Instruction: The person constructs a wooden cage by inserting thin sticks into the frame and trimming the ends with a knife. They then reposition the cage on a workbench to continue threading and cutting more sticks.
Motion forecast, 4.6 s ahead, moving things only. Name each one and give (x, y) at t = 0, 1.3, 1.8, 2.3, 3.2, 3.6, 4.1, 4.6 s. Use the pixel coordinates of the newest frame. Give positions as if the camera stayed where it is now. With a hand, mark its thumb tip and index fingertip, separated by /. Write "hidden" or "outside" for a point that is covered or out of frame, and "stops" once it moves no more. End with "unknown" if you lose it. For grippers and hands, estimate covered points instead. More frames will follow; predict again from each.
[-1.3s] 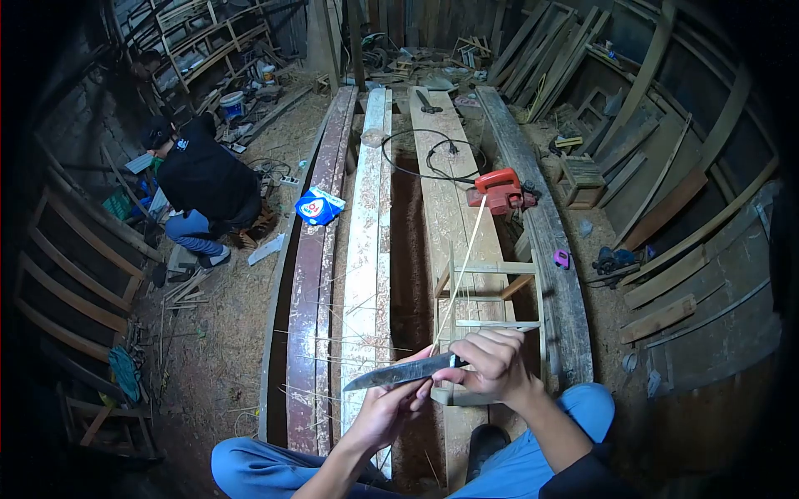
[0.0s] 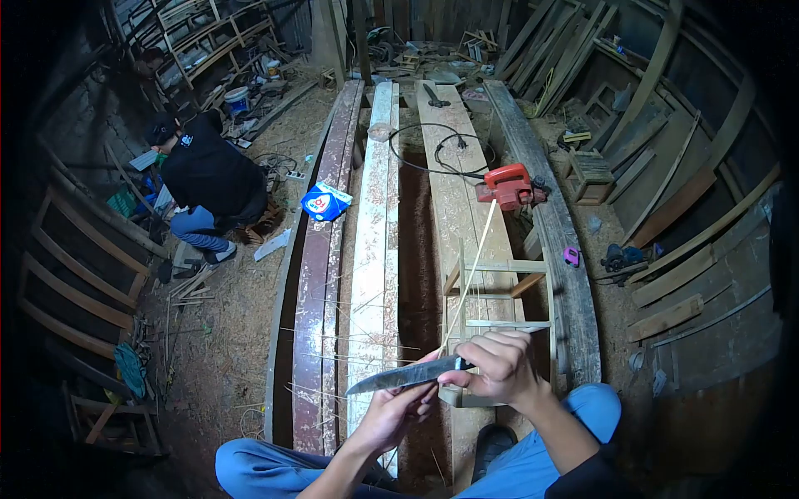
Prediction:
large knife with dark handle: (419, 372) (485, 324) (467, 336) (505, 307) (531, 288) (512, 298) (407, 387) (417, 385)
long thin wooden stick: (462, 299) (473, 301) (490, 316) (479, 317) (467, 317) (433, 300) (466, 304) (464, 304)
left hand: (429, 378)/(435, 356) (428, 378)/(439, 355) (437, 387)/(447, 366) (429, 382)/(440, 362) (403, 375)/(416, 368) (408, 364)/(417, 346) (425, 388)/(432, 355) (423, 389)/(430, 357)
right hand: (435, 374)/(464, 355) (499, 339)/(530, 318) (483, 344)/(518, 323) (522, 317)/(551, 302) (549, 300)/(577, 291) (527, 315)/(554, 305) (426, 392)/(456, 370) (433, 390)/(469, 365)

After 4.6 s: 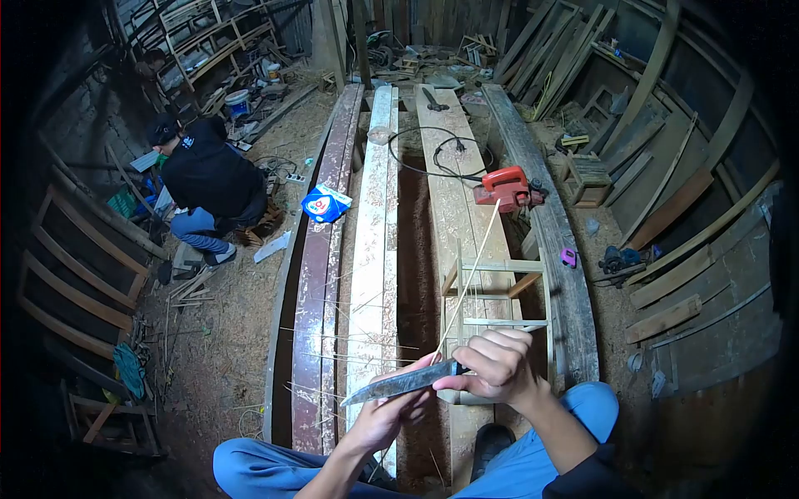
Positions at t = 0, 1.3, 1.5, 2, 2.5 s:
large knife with dark handle: (416, 378) (450, 349) (411, 377) (412, 380) (410, 391)
long thin wooden stick: (461, 299) (428, 304) (458, 301) (456, 303) (461, 312)
left hand: (421, 382)/(428, 352) (406, 371)/(414, 344) (422, 386)/(426, 352) stops
right hand: (431, 383)/(467, 358) (467, 358)/(496, 343) (430, 381)/(463, 362) (431, 386)/(460, 362) (429, 394)/(458, 368)

